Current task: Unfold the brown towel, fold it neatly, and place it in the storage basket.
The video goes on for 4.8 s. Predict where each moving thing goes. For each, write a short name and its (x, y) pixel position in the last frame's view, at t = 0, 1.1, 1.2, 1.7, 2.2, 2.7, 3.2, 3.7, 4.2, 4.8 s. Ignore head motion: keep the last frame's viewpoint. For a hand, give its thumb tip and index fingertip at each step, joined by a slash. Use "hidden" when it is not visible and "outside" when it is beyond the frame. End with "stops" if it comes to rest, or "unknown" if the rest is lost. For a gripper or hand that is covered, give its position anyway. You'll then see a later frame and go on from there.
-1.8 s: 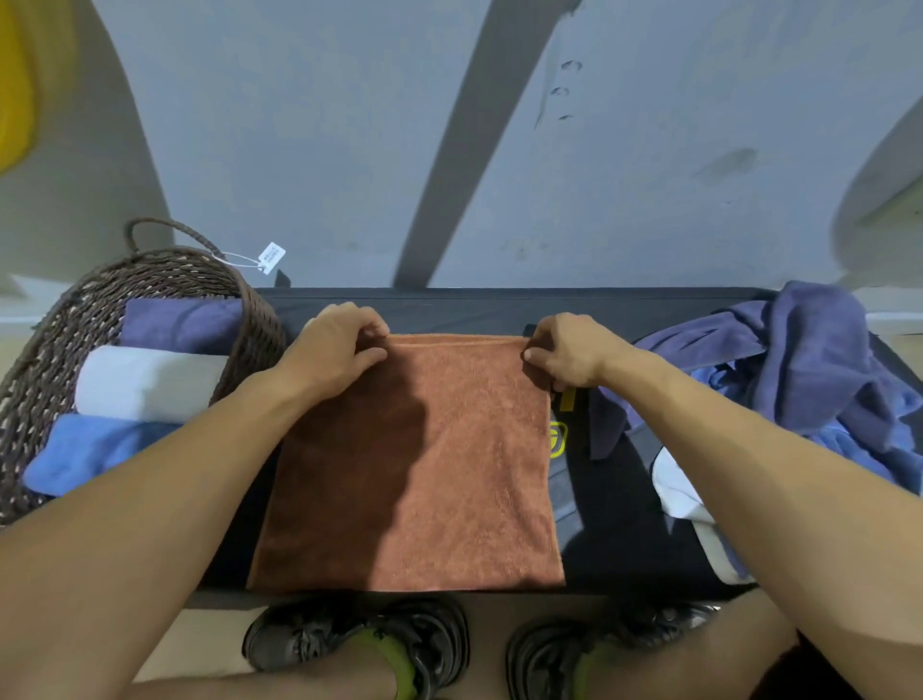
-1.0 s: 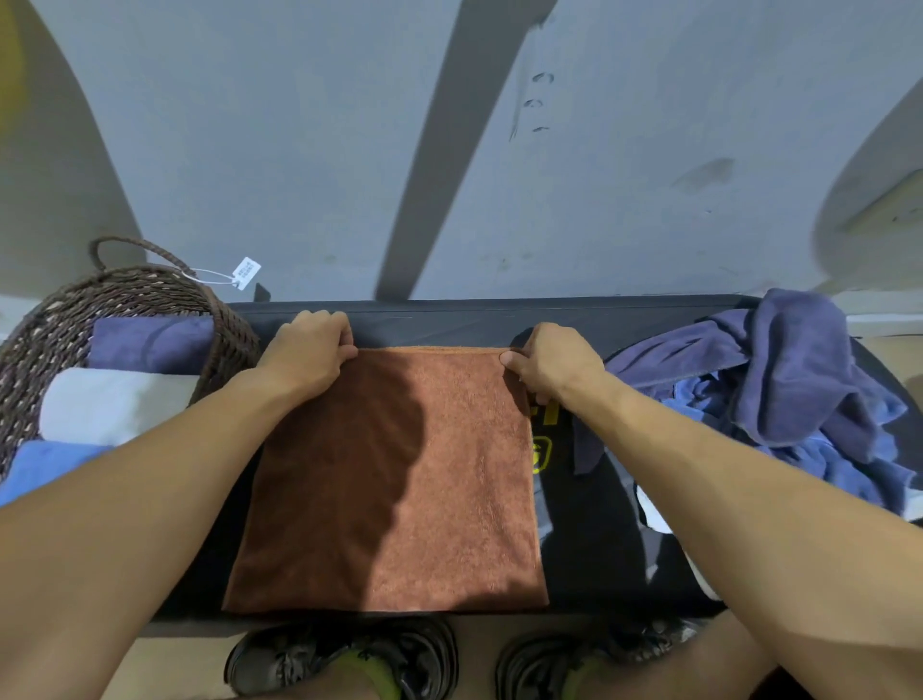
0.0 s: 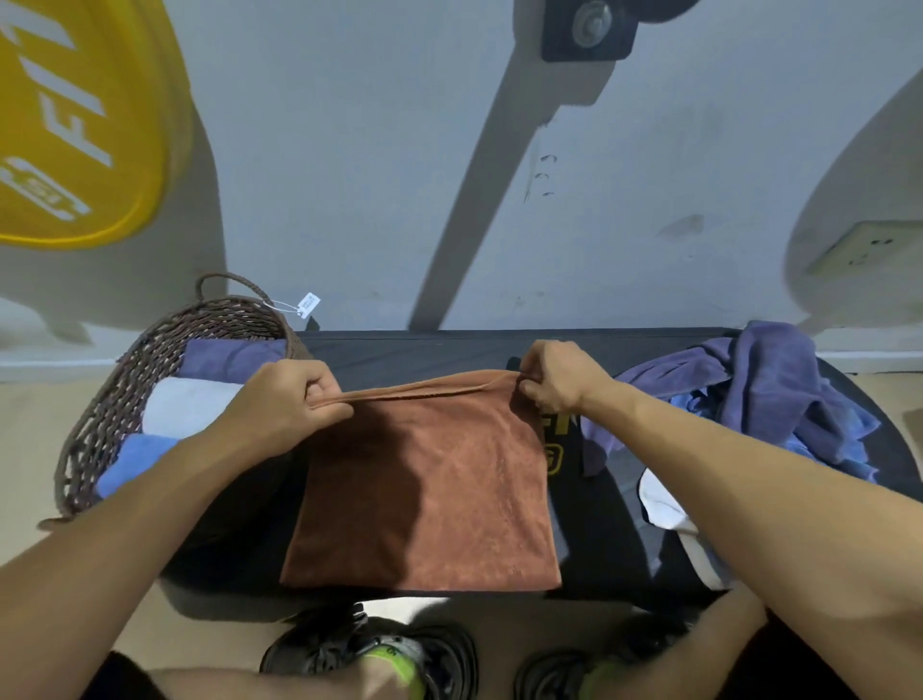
brown towel: (427, 483) (450, 515) (462, 520) (487, 525) (488, 500) (487, 499) (487, 499) (479, 481) stops
left hand: (348, 410)/(323, 410) (310, 422)/(301, 463) (321, 422)/(321, 461) (362, 455)/(362, 459) (359, 422)/(362, 414) (427, 498)/(431, 472) (491, 583)/(493, 556) (506, 623)/(496, 560) (469, 542)/(479, 544) (454, 551)/(467, 539)
right hand: (526, 382)/(526, 377) (615, 401)/(609, 423) (612, 409)/(597, 422) (594, 419)/(598, 439) (574, 377)/(572, 382) (560, 490)/(561, 475) (567, 593)/(560, 540) (544, 561)/(524, 558) (534, 569)/(534, 535) (535, 521)/(544, 528)

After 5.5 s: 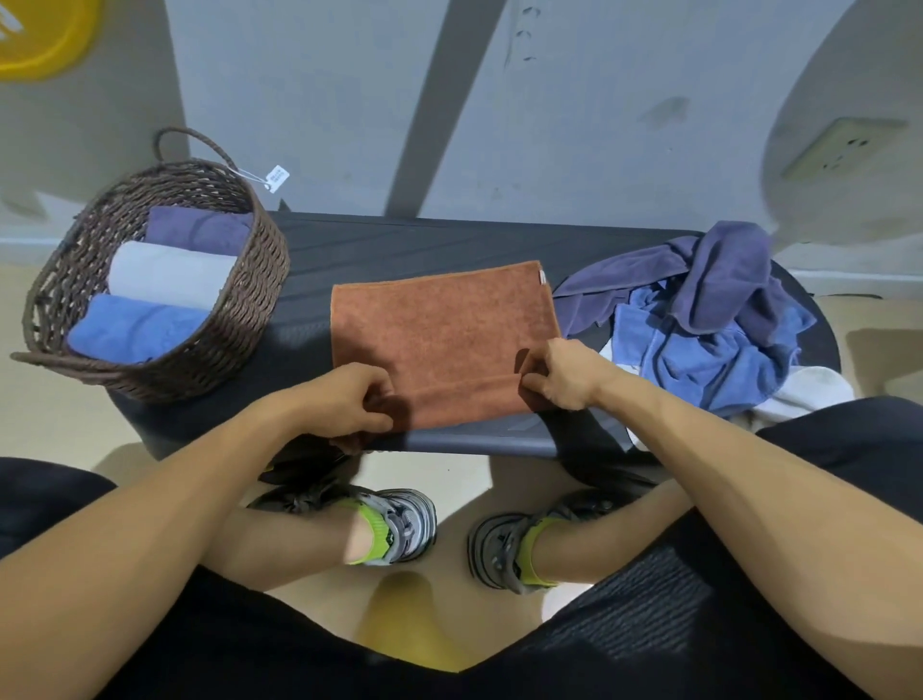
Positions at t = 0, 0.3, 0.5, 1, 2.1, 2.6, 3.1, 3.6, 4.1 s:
brown towel: (444, 346) (444, 345) (446, 346) (443, 334) (436, 373) (436, 371) (434, 370) (436, 371) (441, 376)
left hand: (394, 426)/(382, 410) (379, 409)/(364, 416) (379, 427)/(363, 411) (349, 346)/(355, 353) (335, 347)/(338, 352) (324, 335)/(323, 340) (329, 339)/(325, 360) (332, 410)/(306, 426) (391, 347)/(377, 344)
right hand: (526, 375)/(528, 376) (559, 399)/(551, 395) (573, 392)/(561, 391) (537, 328)/(550, 337) (532, 350)/(538, 357) (551, 327)/(551, 338) (534, 325)/(556, 360) (547, 419)/(574, 409) (522, 377)/(570, 384)

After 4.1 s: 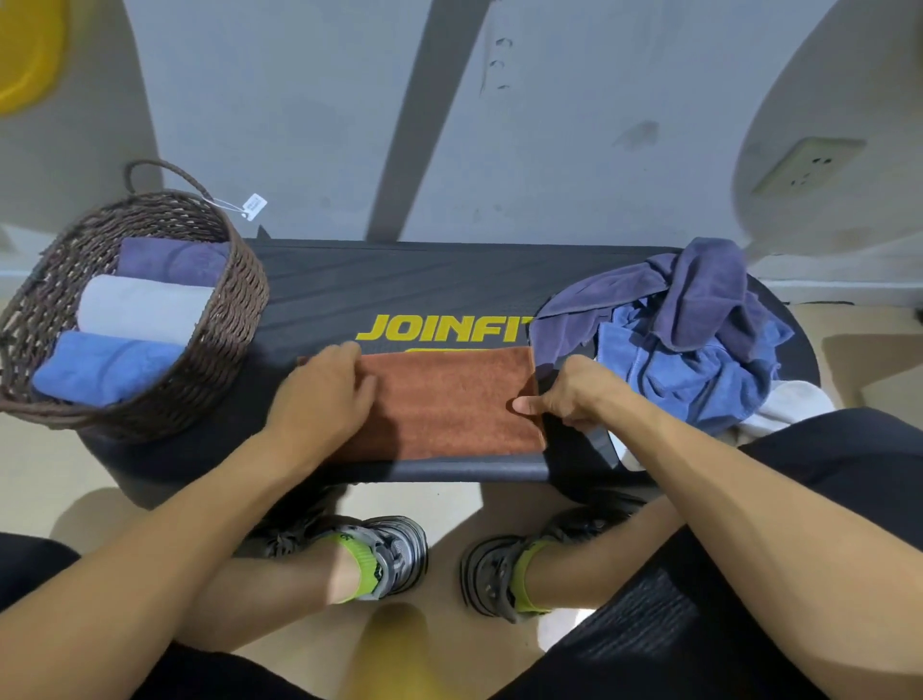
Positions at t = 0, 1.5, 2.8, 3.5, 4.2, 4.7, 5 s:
brown towel: (425, 404) (450, 400) (426, 421) (411, 424) (421, 423) (437, 404) (454, 401)
left hand: (373, 377)/(359, 375) (520, 380)/(513, 339) (385, 411)/(380, 410) (361, 406)/(343, 422) (386, 426)/(365, 428) (407, 401)/(393, 389) (455, 399)/(451, 372)
right hand: (508, 401)/(556, 406) (545, 308)/(560, 320) (459, 428)/(442, 401) (436, 424)/(431, 385) (459, 419)/(472, 411) (474, 419)/(488, 381) (461, 414)/(427, 336)

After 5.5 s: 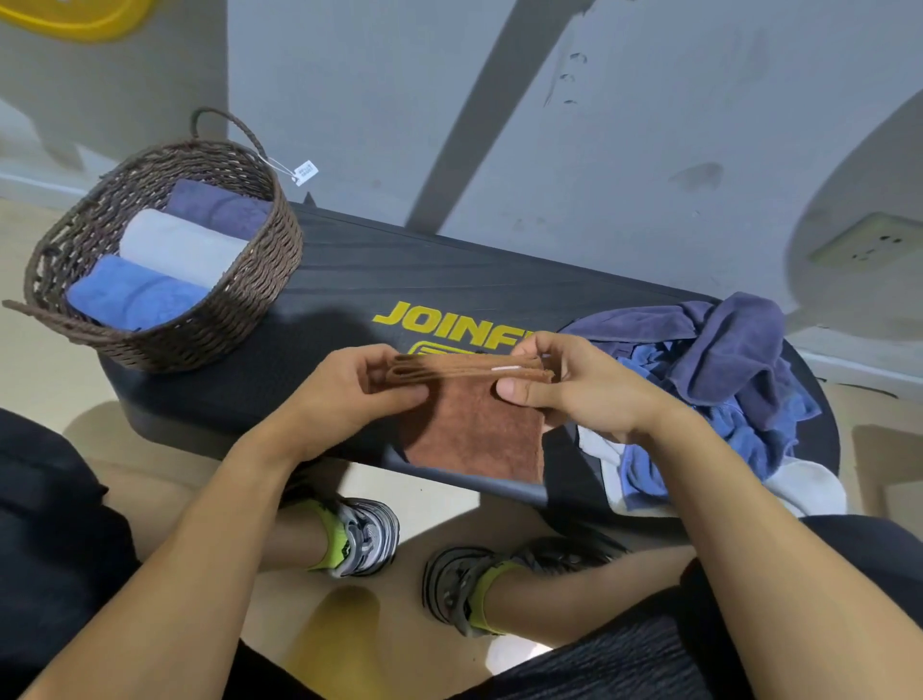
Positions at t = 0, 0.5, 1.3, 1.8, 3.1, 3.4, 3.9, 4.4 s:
brown towel: (472, 419) (454, 422) (451, 419) (451, 409) (443, 414) (442, 413) (450, 397) (387, 430)
left hand: (426, 400)/(425, 381) (406, 384)/(391, 368) (430, 497)/(435, 443) (420, 425)/(402, 432) (398, 398)/(368, 413) (404, 402)/(382, 451) (421, 390)/(403, 371) (384, 401)/(402, 381)
right hand: (495, 392)/(510, 374) (508, 371)/(520, 359) (467, 478)/(450, 434) (483, 451)/(487, 425) (482, 381)/(502, 389) (481, 380)/(502, 391) (488, 389)/(501, 403) (373, 454)/(379, 402)

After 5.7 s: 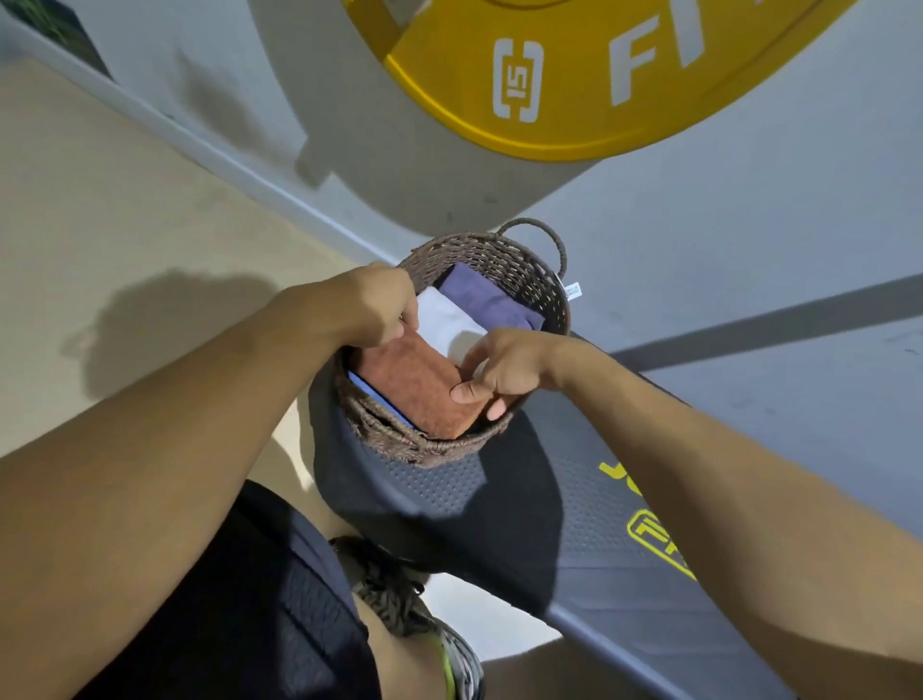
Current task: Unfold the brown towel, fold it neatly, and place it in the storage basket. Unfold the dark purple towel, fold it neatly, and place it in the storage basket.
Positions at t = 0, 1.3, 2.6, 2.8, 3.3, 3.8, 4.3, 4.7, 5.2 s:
dark purple towel: hidden outside (808, 628) (730, 615) (700, 584) (704, 562) (694, 567) (701, 556) (684, 576)
left hand: (400, 318)/(421, 318) outside (746, 590)/(772, 597) (658, 566)/(683, 582) (680, 497)/(699, 513) (622, 510)/(622, 466) (586, 464)/(597, 467) (593, 477)/(598, 476) (646, 466)/(601, 488)
right hand: (451, 400)/(460, 390) outside (901, 677)/(873, 618) (855, 684)/(800, 607) (776, 637)/(769, 633) (652, 658)/(646, 579) (777, 600)/(774, 588) (778, 557)/(761, 529) (727, 565)/(717, 562)

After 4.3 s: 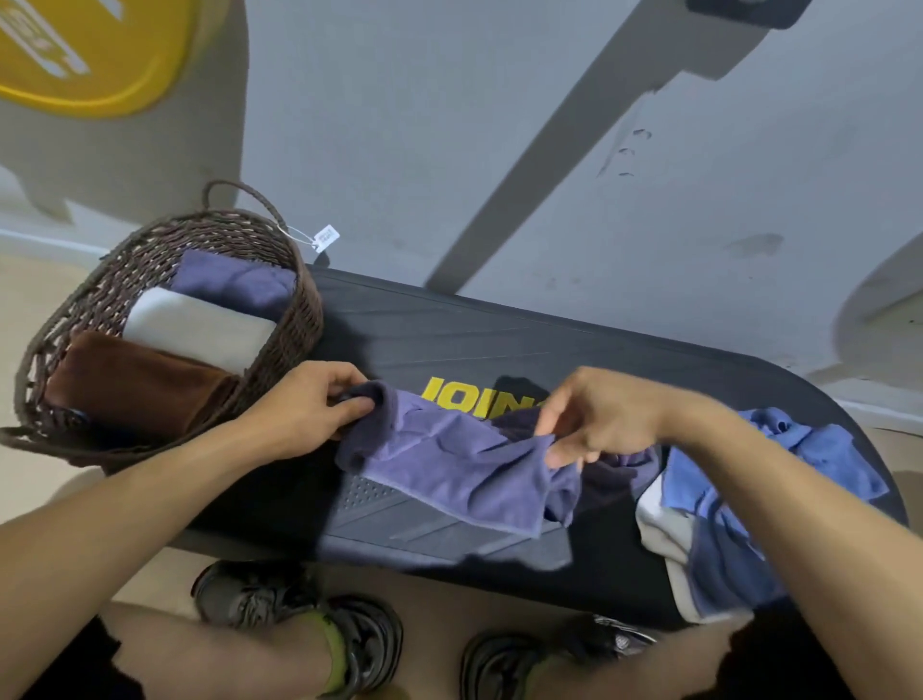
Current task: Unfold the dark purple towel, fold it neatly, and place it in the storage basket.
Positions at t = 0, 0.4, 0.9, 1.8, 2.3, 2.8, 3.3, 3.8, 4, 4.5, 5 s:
dark purple towel: (483, 462) (493, 448) (482, 473) (491, 459) (494, 427) (490, 423) (493, 422) (498, 420) (501, 417) (511, 427) (530, 427)
left hand: (367, 404)/(371, 404) (377, 415)/(378, 412) (400, 386)/(377, 423) (406, 369)/(407, 375) (409, 360)/(404, 367) (388, 343)/(384, 350) (394, 312)/(390, 320) (407, 344)/(388, 345) (415, 404)/(386, 405) (456, 493)/(443, 502) (400, 444)/(423, 446)
right hand: (546, 465)/(541, 455) (543, 423)/(528, 403) (520, 447)/(515, 447) (559, 433)/(558, 426) (548, 407)/(572, 395) (574, 376)/(581, 384) (602, 380)/(614, 396) (598, 402)/(616, 418) (613, 410)/(627, 425) (573, 540)/(612, 511) (634, 429)/(651, 444)

